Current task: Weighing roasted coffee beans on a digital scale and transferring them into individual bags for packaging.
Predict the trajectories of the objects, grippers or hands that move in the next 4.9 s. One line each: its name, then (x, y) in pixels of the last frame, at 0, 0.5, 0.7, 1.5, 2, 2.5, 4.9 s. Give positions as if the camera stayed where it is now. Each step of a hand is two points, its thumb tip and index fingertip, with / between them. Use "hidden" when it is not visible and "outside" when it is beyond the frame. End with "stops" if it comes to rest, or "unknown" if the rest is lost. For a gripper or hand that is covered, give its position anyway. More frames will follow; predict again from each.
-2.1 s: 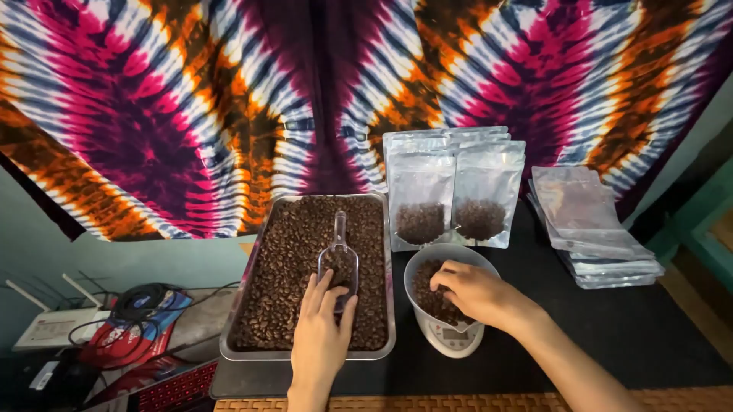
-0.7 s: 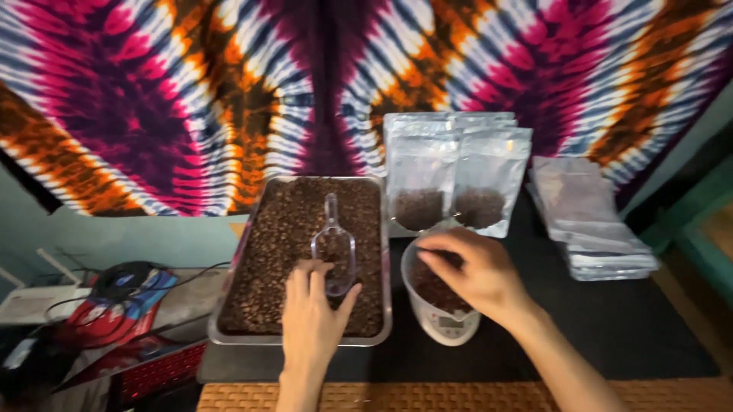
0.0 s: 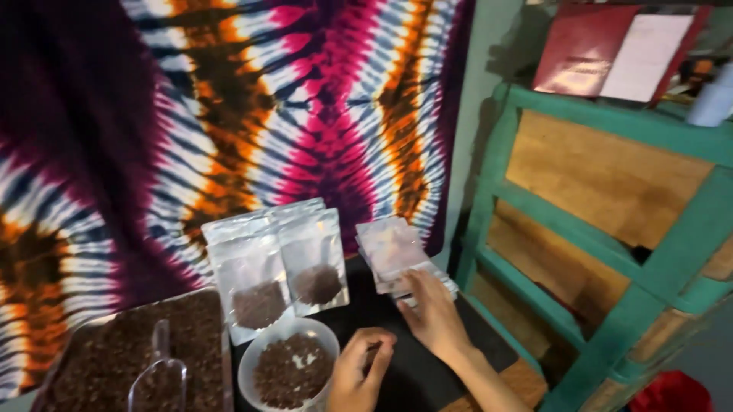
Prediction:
clear and silver zip pouch: (395, 252) (408, 245) (408, 252) (418, 345) (418, 335) (434, 356) outside
left hand: (387, 345)/(394, 340) (387, 328)/(413, 358) (381, 325)/(406, 352) (398, 333)/(409, 334) (395, 331)/(404, 326) (426, 410)/(430, 398) unknown
right hand: (399, 303)/(403, 276) (400, 291)/(407, 261) (404, 293)/(409, 274) (419, 386)/(420, 385) (472, 383)/(481, 360) (439, 337)/(436, 316) outside

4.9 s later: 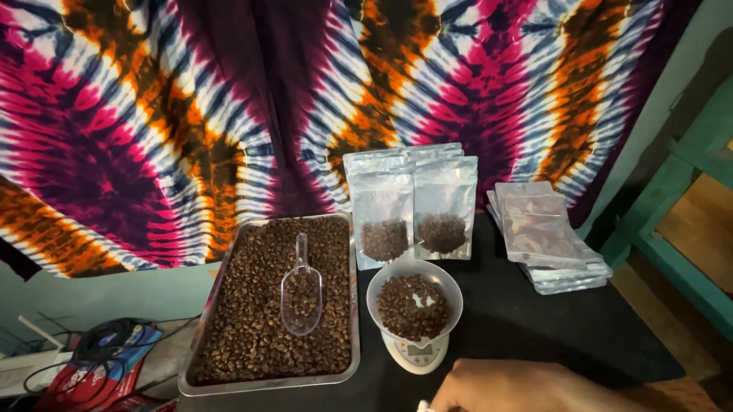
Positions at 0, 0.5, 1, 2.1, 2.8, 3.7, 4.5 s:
translucent plastic weighing bowl: (415, 301) (415, 301) (415, 301) (412, 289) (419, 260) (419, 261) (424, 264)
clear and silver zip pouch: (424, 407) (415, 402) (421, 384) (435, 392) (427, 368) (427, 380) (428, 380)
portion of roasted coffee beans: (412, 307) (412, 307) (412, 307) (412, 294) (418, 268) (420, 277) (427, 282)
right hand: outside outside (399, 337)/(396, 340) (451, 280)/(440, 264) (465, 257)/(451, 246) (470, 256)/(454, 233) (479, 259)/(459, 231)

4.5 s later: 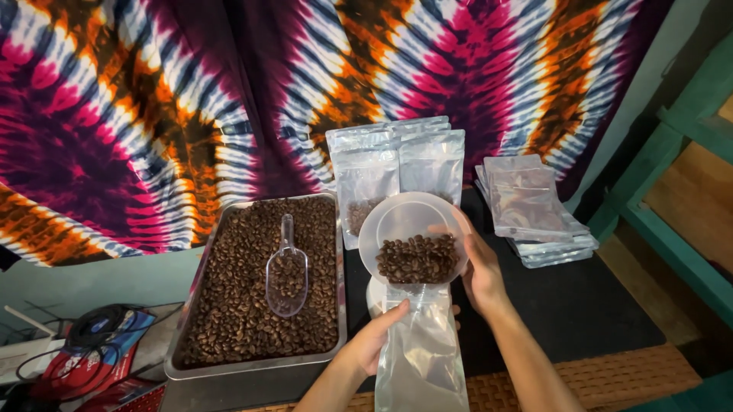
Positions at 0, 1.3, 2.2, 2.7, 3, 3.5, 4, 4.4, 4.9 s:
left hand: (405, 297)/(400, 305) (413, 294)/(402, 300) (418, 304)/(414, 289) (375, 269)/(382, 269) (388, 275)/(394, 269) (386, 275)/(393, 273) (387, 274)/(398, 269) (390, 275)/(396, 274) (392, 277)/(408, 267)
right hand: (469, 235)/(450, 208) (474, 235)/(455, 205) (480, 236)/(462, 205) stops

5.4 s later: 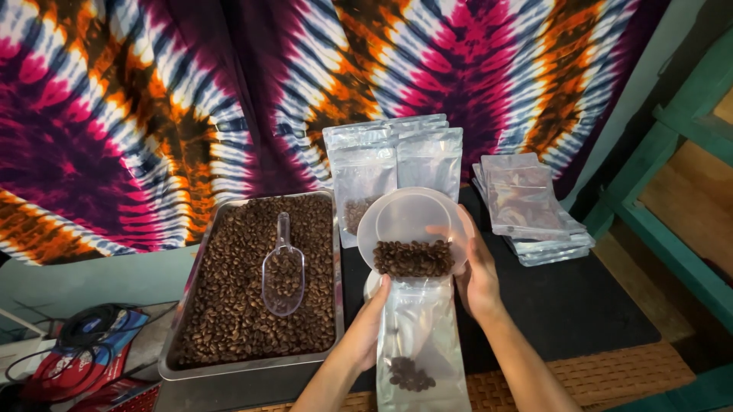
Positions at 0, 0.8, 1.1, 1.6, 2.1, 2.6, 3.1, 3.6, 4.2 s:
left hand: (385, 274)/(390, 272) (387, 274)/(387, 273) (389, 275)/(389, 276) (391, 275)/(392, 280) (386, 273)/(386, 276) (388, 274)/(390, 280) (388, 274)/(390, 277) (390, 277)/(391, 280) (394, 280)/(394, 289)
right hand: (475, 239)/(458, 204) (480, 240)/(463, 206) (481, 241)/(461, 206) (482, 242)/(455, 210) (482, 243)/(464, 207) (484, 243)/(463, 207) (485, 243)/(466, 208) (487, 244)/(466, 208) (489, 243)/(471, 213)

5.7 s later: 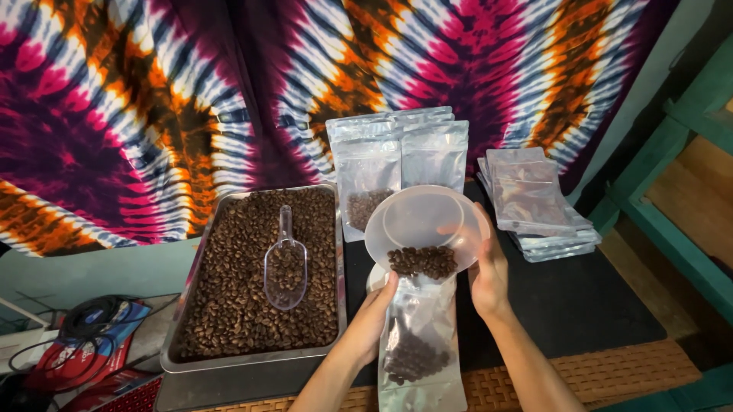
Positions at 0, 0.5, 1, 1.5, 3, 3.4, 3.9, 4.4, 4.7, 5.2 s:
translucent plastic weighing bowl: (424, 233) (423, 234) (424, 235) (421, 233) (426, 235) (425, 237) (424, 234) (442, 213) (418, 250) (407, 268)
clear and silver zip pouch: (421, 344) (425, 345) (422, 344) (421, 344) (416, 344) (417, 340) (414, 338) (411, 322) (362, 307) (292, 293)
portion of roasted coffee beans: (415, 357) (419, 357) (415, 356) (415, 357) (413, 357) (411, 352) (410, 350) (408, 337) (365, 325) (298, 312)
left hand: (394, 272)/(394, 279) (394, 270)/(401, 272) (395, 273)/(394, 279) (393, 271)/(392, 275) (390, 270)/(397, 269) (386, 271)/(391, 268) (386, 268)/(402, 263) (377, 266)/(377, 271) (325, 268)/(336, 263) (243, 255)/(261, 253)
right hand: (492, 242)/(476, 205) (489, 240)/(476, 208) (489, 244)/(479, 208) (488, 245)/(477, 207) (487, 254)/(453, 225) (485, 255)/(469, 222) (486, 265)/(446, 257) (489, 220)/(469, 208) (452, 236)/(436, 247) (450, 259)/(432, 263)

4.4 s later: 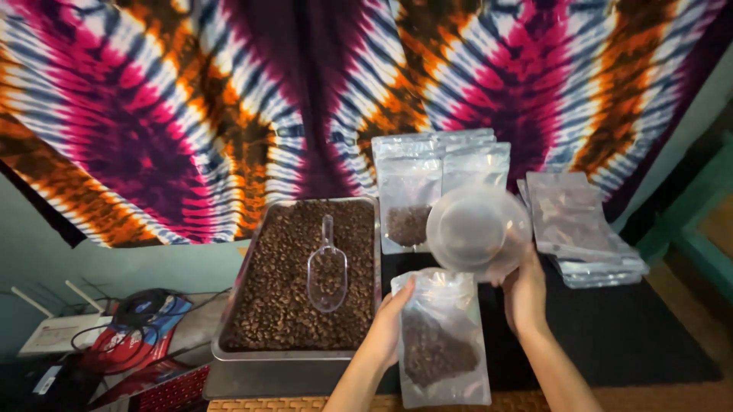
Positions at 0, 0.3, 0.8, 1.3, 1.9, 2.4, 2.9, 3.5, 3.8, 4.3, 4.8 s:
translucent plastic weighing bowl: (478, 232) (451, 267) (440, 284) (441, 285) hidden hidden hidden hidden hidden (480, 291) (480, 291)
clear and silver zip pouch: (441, 338) (394, 317) (331, 297) (336, 294) (455, 291) (443, 286) (441, 298) (441, 291) (435, 291) (428, 273) (440, 171)
portion of roasted coffee beans: (438, 353) (397, 336) (336, 315) (341, 310) (442, 317) (441, 308) (437, 325) (439, 315) (435, 316) (424, 303) (436, 196)
left hand: (411, 279)/(409, 285) (361, 277)/(372, 273) (290, 257)/(305, 257) (293, 247)/(310, 244) (422, 295)/(433, 258) (424, 309)/(432, 297) (429, 324)/(432, 309) (419, 313)/(425, 312) (407, 303)/(425, 299) (389, 286)/(411, 284) (415, 207)/(407, 198)
right hand: (525, 242)/(505, 229) (486, 256)/(469, 266) (483, 279)/(464, 281) (484, 273)/(467, 278) (464, 322)/(469, 291) (445, 326)/(444, 301) (458, 319)/(459, 305) (456, 318)/(454, 297) (472, 310)/(442, 293) (444, 324)/(445, 298) (469, 217)/(485, 193)

